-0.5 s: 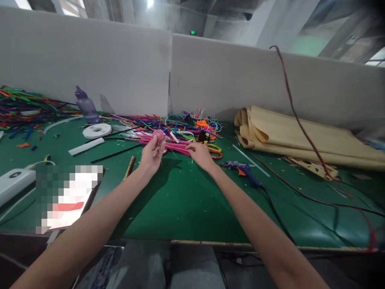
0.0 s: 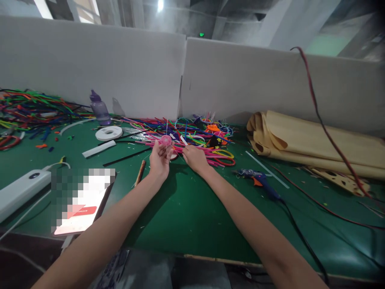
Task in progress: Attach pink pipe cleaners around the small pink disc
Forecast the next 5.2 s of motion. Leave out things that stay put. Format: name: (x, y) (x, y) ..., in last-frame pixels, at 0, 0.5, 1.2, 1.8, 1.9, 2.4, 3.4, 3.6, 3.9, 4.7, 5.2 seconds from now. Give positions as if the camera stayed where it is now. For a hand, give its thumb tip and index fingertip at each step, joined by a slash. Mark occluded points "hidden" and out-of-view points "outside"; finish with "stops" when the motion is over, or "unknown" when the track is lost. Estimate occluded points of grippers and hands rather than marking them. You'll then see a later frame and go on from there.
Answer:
small pink disc with thin spokes: (165, 141) (165, 139) (187, 150) (190, 152) (191, 153) (191, 152) (193, 154) (193, 154) (193, 154) (186, 145) (187, 146)
pink pipe cleaner: hidden (212, 143) (220, 144) (215, 149) (217, 152) (212, 157) (212, 164) (212, 164) (212, 163) (232, 164) (230, 164)
left hand: (158, 139)/(167, 142) (161, 138)/(165, 138) (188, 154)/(187, 151) (191, 155)/(192, 156) (191, 154)/(193, 157) (193, 156)/(192, 158) (196, 158)/(194, 158) (195, 159)/(194, 160) (196, 159)/(194, 160) (189, 153)/(192, 150) (190, 156)/(192, 151)
right hand: (184, 153)/(182, 153) (204, 140)/(196, 139) (226, 149)/(217, 143) (215, 152)/(208, 147) (217, 152)/(211, 148) (204, 154)/(203, 154) (199, 156)/(198, 160) (198, 157)/(196, 160) (198, 156)/(196, 160) (224, 149)/(217, 140) (205, 156)/(198, 151)

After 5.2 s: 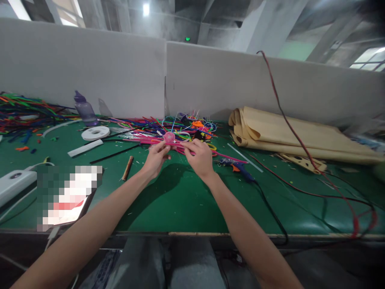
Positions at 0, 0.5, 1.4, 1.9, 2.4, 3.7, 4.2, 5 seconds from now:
small pink disc with thin spokes: (169, 138) (168, 138) (152, 133) (161, 135) (169, 139) (173, 142) (178, 147) (186, 156)
pink pipe cleaner: (208, 152) (208, 153) (183, 167) (196, 155) (200, 151) (207, 146) (213, 137) (211, 132)
left hand: (172, 147)/(174, 143) (170, 143)/(172, 142) (156, 136)/(158, 137) (163, 139)/(164, 144) (169, 143)/(171, 147) (172, 145)/(172, 149) (177, 151)/(174, 156) (183, 159)/(183, 165)
right hand: (186, 146)/(180, 142) (186, 148)/(179, 144) (172, 160)/(174, 169) (188, 148)/(184, 149) (190, 144)/(188, 145) (195, 139)/(194, 142) (210, 133)/(209, 135) (208, 135)/(205, 130)

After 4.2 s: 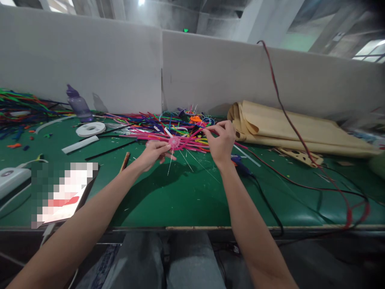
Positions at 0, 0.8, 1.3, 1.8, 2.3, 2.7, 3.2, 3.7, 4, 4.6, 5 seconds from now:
small pink disc with thin spokes: (174, 142) (183, 152) (190, 155) (189, 154) (188, 154) (191, 155) (186, 148) (181, 142) (177, 139) (178, 139) (179, 142)
pink pipe cleaner: (211, 131) (208, 126) (201, 132) (191, 128) (157, 127) (163, 138) (143, 146) (155, 151) (160, 149) (174, 153) (176, 155)
left hand: (174, 146)/(171, 151) (180, 154)/(179, 160) (185, 158)/(187, 167) (184, 158)/(186, 167) (184, 157)/(185, 166) (186, 159)/(187, 168) (185, 159)/(186, 167) (170, 148)/(180, 152) (176, 148)/(177, 155) (177, 147)/(178, 149) (178, 147)/(179, 149)
right hand: (207, 127)/(206, 130) (205, 129)/(203, 124) (202, 125)/(197, 126) (181, 116)/(180, 119) (161, 128)/(154, 133) (162, 130)/(153, 137) (157, 147)/(154, 150) (151, 160)/(143, 165) (163, 169)/(156, 173) (183, 149)/(184, 136) (177, 146)/(182, 132)

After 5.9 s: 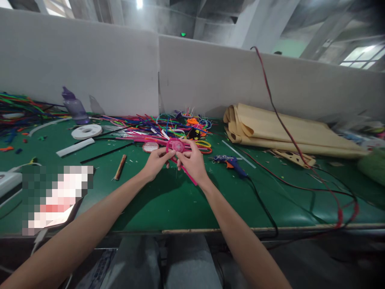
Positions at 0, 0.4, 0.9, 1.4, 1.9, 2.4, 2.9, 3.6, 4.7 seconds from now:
small pink disc with thin spokes: (177, 146) (177, 146) (177, 144) (178, 144) (178, 145) (177, 144) (181, 149) (176, 146) (164, 137)
pink pipe cleaner: (177, 162) (178, 163) (176, 160) (166, 163) (165, 165) (164, 162) (165, 166) (166, 166) (162, 165)
left hand: (176, 151)/(177, 157) (176, 151)/(178, 156) (175, 148)/(175, 153) (175, 148)/(177, 150) (176, 149)/(177, 154) (173, 147)/(175, 152) (179, 153)/(181, 159) (175, 153)/(177, 155) (164, 141)/(167, 145)
right hand: (177, 152)/(180, 140) (179, 152)/(179, 141) (183, 147)/(181, 148) (183, 150)/(183, 151) (184, 151)/(184, 153) (185, 147)/(186, 152) (188, 146)/(187, 150) (180, 145)/(178, 143) (164, 175)/(167, 185)

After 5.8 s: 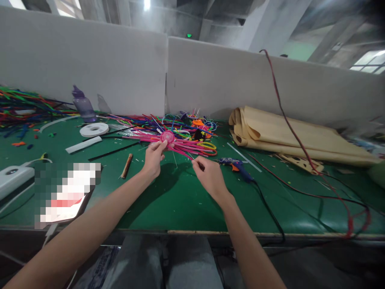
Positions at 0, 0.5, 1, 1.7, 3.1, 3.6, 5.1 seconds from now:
small pink disc with thin spokes: (168, 138) (182, 145) (185, 148) (186, 148) (180, 147) (177, 138) (181, 143)
pink pipe cleaner: (183, 153) (183, 165) (182, 167) (183, 169) (184, 145) (169, 160) (182, 165)
left hand: (168, 140)/(169, 146) (179, 148)/(182, 153) (181, 151)/(180, 156) (182, 153)/(181, 158) (178, 154)/(178, 155) (173, 142)/(174, 148) (178, 145)/(179, 151)
right hand: (193, 162)/(196, 172) (198, 143)/(191, 140) (191, 142)/(187, 143) (193, 144)/(191, 146) (190, 152)/(181, 152) (204, 139)/(198, 133) (188, 145)/(184, 136)

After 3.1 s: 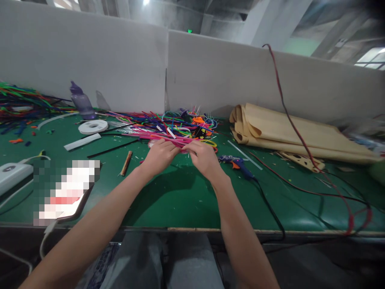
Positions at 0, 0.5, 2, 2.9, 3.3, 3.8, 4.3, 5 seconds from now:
small pink disc with thin spokes: (180, 144) (177, 135) (181, 139) (182, 145) (181, 144) (180, 145) (183, 143) (182, 140)
pink pipe cleaner: (185, 142) (169, 157) (182, 162) (176, 163) (177, 164) (176, 165) (178, 164) (181, 167)
left hand: (178, 151)/(178, 152) (173, 138)/(175, 145) (178, 142)/(179, 148) (177, 147)/(177, 150) (178, 148)/(179, 149) (178, 151)/(181, 151) (179, 146)/(179, 151) (180, 144)/(182, 149)
right hand: (190, 150)/(181, 150) (205, 136)/(199, 130) (189, 142)/(184, 132) (188, 144)/(186, 144) (185, 144)/(186, 144) (183, 145)/(184, 146) (194, 137)/(193, 134) (185, 146)/(186, 144)

